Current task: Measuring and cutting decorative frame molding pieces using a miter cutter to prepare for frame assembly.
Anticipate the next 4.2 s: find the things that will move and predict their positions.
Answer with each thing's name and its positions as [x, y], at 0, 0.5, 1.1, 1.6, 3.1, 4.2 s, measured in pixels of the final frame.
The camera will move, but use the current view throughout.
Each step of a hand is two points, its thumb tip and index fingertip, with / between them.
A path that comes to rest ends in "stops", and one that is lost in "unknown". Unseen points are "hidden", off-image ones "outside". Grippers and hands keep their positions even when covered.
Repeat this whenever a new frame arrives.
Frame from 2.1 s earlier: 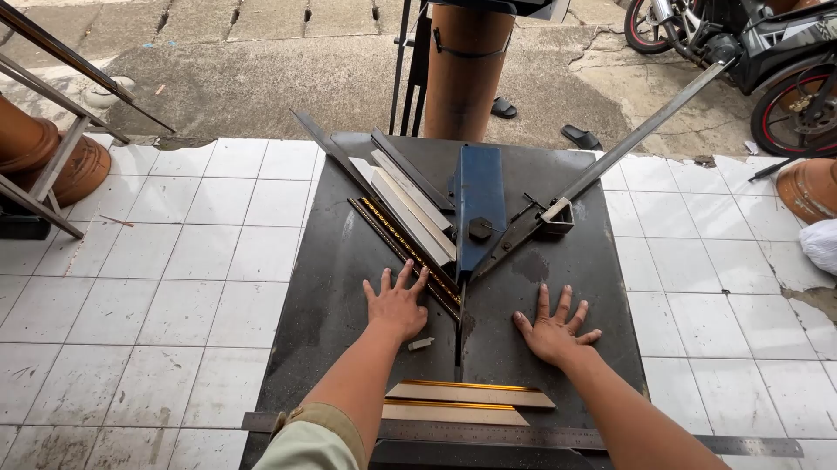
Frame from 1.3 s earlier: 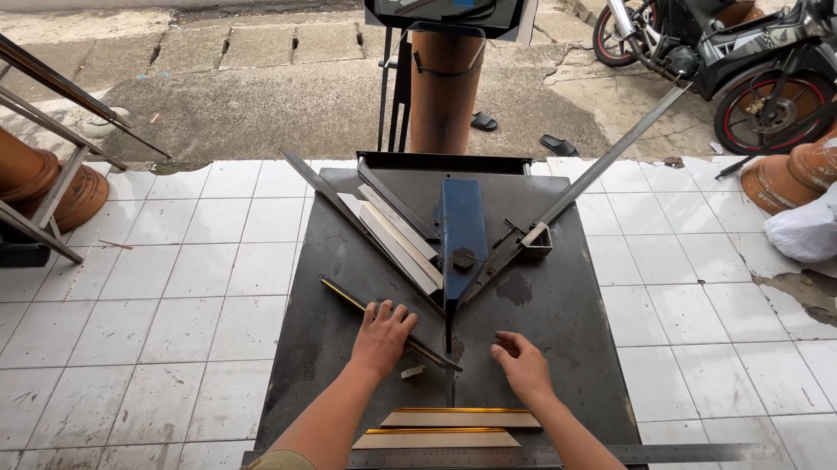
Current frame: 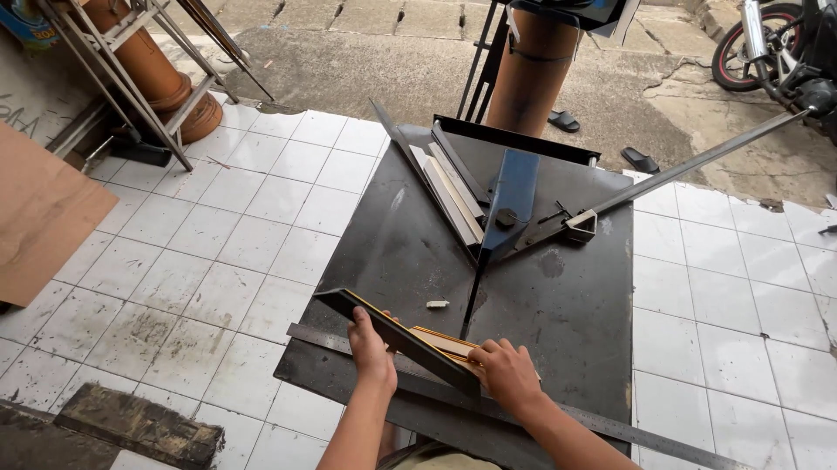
black and gold ornate molding: [399, 343] [411, 342] [477, 316] [485, 311] [372, 349] [387, 368]
cream strip with gold edge: [447, 346] [470, 307] [486, 264] [494, 255] [365, 318] [388, 343]
cream strip with gold edge: [454, 361] [454, 361] [454, 361] [454, 361] [411, 334] hidden
black and gold ornate molding: [467, 406] [467, 406] [467, 406] [467, 406] [467, 406] [444, 350]
long steel ruler: [510, 402] [510, 402] [510, 402] [510, 402] [510, 402] [521, 375]
left hand: [354, 311]/[371, 316] [372, 295]/[390, 294] [441, 251]/[465, 256] [488, 267]/[489, 260] [328, 306]/[337, 310] [339, 323]/[355, 321]
right hand: [472, 364]/[471, 360] [483, 326]/[487, 331] [488, 300]/[490, 265] [491, 302]/[498, 266] [457, 410]/[442, 353] [507, 379]/[497, 358]

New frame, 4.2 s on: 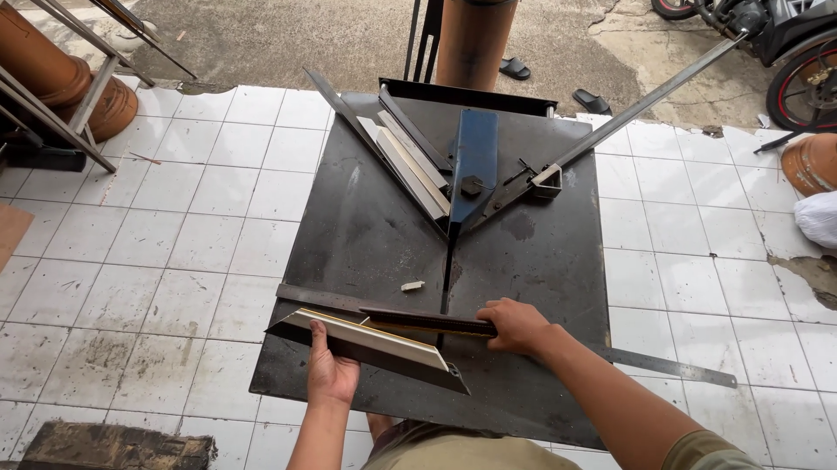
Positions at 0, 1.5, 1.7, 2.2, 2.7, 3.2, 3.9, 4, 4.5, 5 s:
black and gold ornate molding: [370, 355] [429, 334] [428, 333] [433, 327] [428, 327] [398, 324] [405, 333] [407, 330] [409, 312] [438, 260]
cream strip with gold edge: [366, 338] [427, 314] [425, 313] [431, 309] [426, 309] [397, 304] [402, 312] [405, 310] [417, 294] [456, 249]
cream strip with gold edge: hidden [479, 302] [479, 302] [479, 302] [479, 302] [437, 297] [413, 372] [396, 377] stops
black and gold ornate molding: [425, 321] [492, 322] [492, 322] [489, 316] [481, 311] [472, 317] [422, 364] [415, 360] stops
long steel ruler: [504, 334] [506, 339] [507, 339] [512, 331] [502, 318] [499, 320] [479, 373] [229, 360] stops
black pen: hidden hidden hidden hidden hidden hidden hidden hidden [565, 284] [492, 234]
left hand: [311, 319]/[328, 313] [380, 287]/[390, 286] [379, 287]/[390, 286] [384, 281]/[396, 282] [380, 284]/[385, 286] [344, 286]/[359, 284] [349, 295]/[368, 288] [351, 292]/[370, 288] [372, 268]/[376, 262] [425, 216]/[429, 197]
right hand: [491, 344]/[478, 324] [530, 360]/[540, 351] [540, 357]/[538, 344] [533, 344]/[531, 327] [508, 341]/[507, 335] [491, 329]/[460, 296] [437, 383]/[440, 362] [419, 389]/[425, 368] [561, 270]/[548, 254] [454, 249]/[452, 230]

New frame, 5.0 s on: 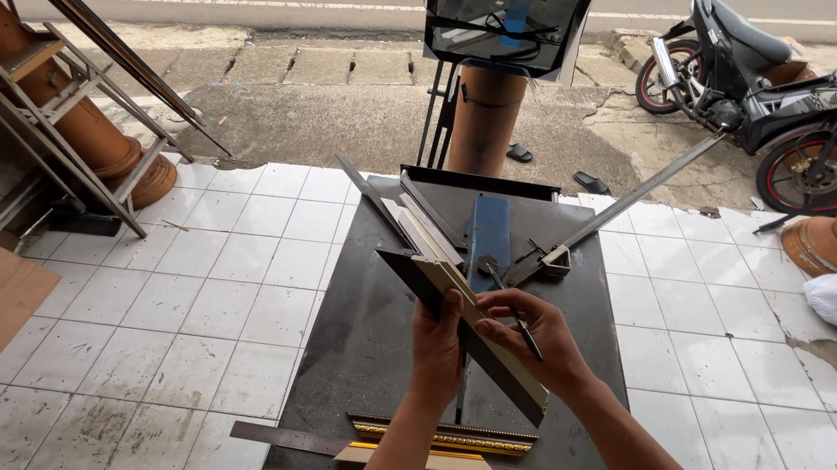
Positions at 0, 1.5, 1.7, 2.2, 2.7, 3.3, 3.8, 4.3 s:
black and gold ornate molding: [464, 337] [480, 325] [480, 326] [483, 327] [429, 313] [402, 307] stops
cream strip with gold edge: [481, 326] [485, 305] [484, 306] [484, 301] [430, 287] [403, 277] stops
black pen: [515, 313] [558, 322] [556, 321] [553, 315] [621, 271] [573, 284] [572, 279] [571, 278]
left hand: [453, 295]/[455, 277] [473, 289]/[473, 263] [473, 287]/[473, 262] [461, 275]/[461, 249] [350, 244]/[366, 239] [323, 234]/[336, 229] [318, 234]/[331, 230] [319, 238]/[330, 233]
right hand: [481, 327]/[477, 308] [509, 321]/[513, 304] [508, 320]/[512, 302] [499, 310]/[503, 292] [595, 280]/[560, 293] [533, 316]/[535, 328] [530, 312]/[534, 328] [527, 311]/[533, 324]

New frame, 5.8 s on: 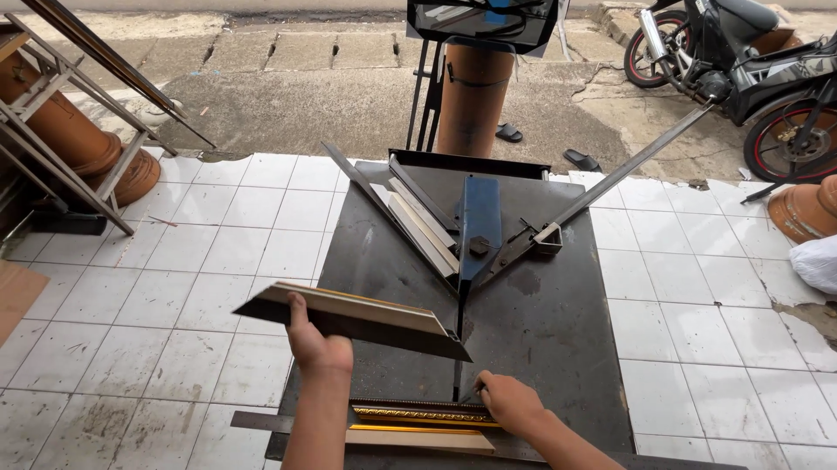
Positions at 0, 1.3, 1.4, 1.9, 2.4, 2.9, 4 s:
black and gold ornate molding: [356, 330] [416, 367] [419, 359] [447, 332] [512, 316] [486, 308] [477, 319]
cream strip with gold edge: [353, 308] [546, 357] [539, 370] [499, 407] stops
left hand: [292, 292]/[302, 283] [365, 304]/[377, 317] [369, 294]/[381, 307] [412, 261]/[419, 274] [460, 333]/[461, 320] [387, 392]/[384, 389] [538, 306]/[526, 271]
right hand: [481, 390]/[480, 392] [557, 387]/[564, 373] [558, 403]/[552, 378] [522, 348]/[492, 353] [510, 322]/[509, 325] [503, 297]/[510, 308] [532, 230]/[546, 239]

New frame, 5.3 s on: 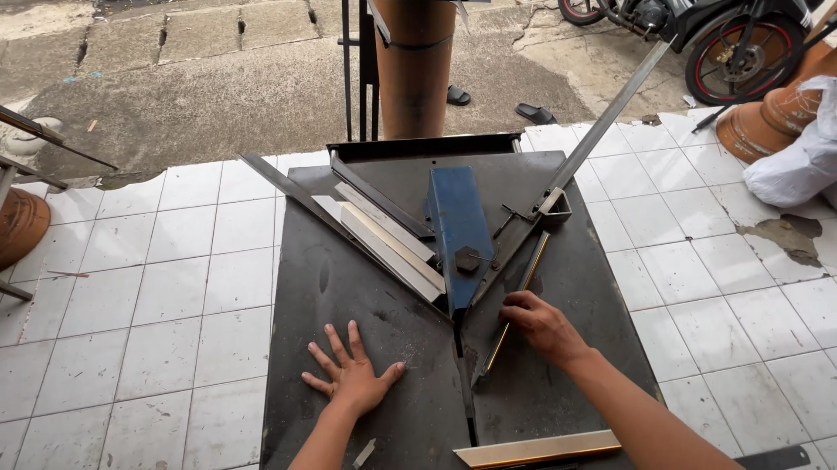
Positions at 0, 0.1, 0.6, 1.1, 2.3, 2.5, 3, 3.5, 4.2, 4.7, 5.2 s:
black and gold ornate molding: [513, 304] [512, 305] [500, 293] [508, 284] [499, 248] [499, 263] [503, 283] [511, 293] [506, 284] stops
miter cutter sliding table: [458, 333] [458, 333] [458, 333] [458, 333] [451, 286] [453, 302] [457, 332] stops
left hand: [406, 363]/[350, 323] [407, 364]/[351, 323] [408, 363]/[350, 321] [407, 362]/[350, 322] [399, 318]/[350, 282] [405, 334]/[349, 297] [407, 362]/[349, 322] stops
right hand: [512, 318]/[502, 314] [510, 317]/[500, 312] [502, 303]/[497, 284] [496, 315]/[506, 281] [481, 280]/[491, 250] [484, 296]/[494, 263] [487, 327]/[485, 296] [500, 323]/[492, 312] [499, 332]/[491, 301] stops

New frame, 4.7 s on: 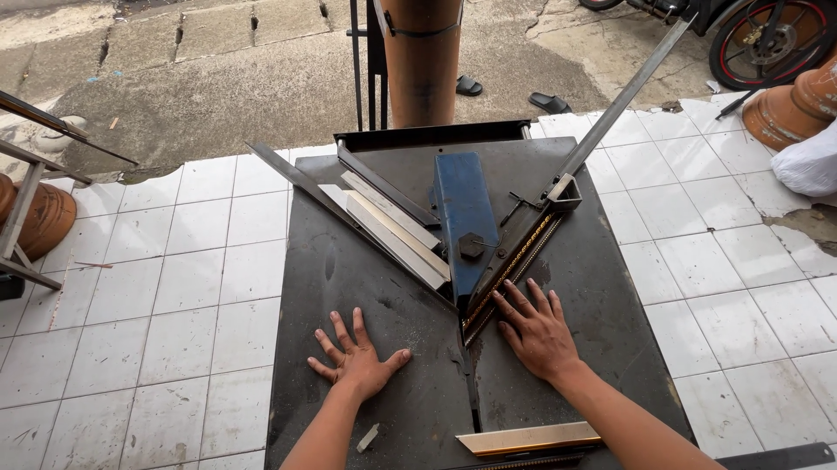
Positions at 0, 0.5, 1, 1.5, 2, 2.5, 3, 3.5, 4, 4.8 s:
black and gold ornate molding: [510, 274] [511, 273] [510, 272] [506, 235] [509, 268] [515, 281] [514, 274] stops
miter cutter sliding table: [462, 320] [462, 320] [462, 320] [457, 274] [460, 309] [462, 318] stops
left hand: [411, 350]/[355, 309] [412, 350]/[355, 309] [411, 348]/[355, 308] [405, 306]/[356, 271] [411, 341]/[354, 302] [411, 348]/[355, 307] stops
right hand: [500, 324]/[494, 291] [500, 325]/[497, 288] [501, 322]/[496, 286] [496, 282]/[488, 251] [499, 311]/[494, 279] [508, 313]/[499, 300] [510, 301]/[496, 277] [496, 326]/[495, 287] stops

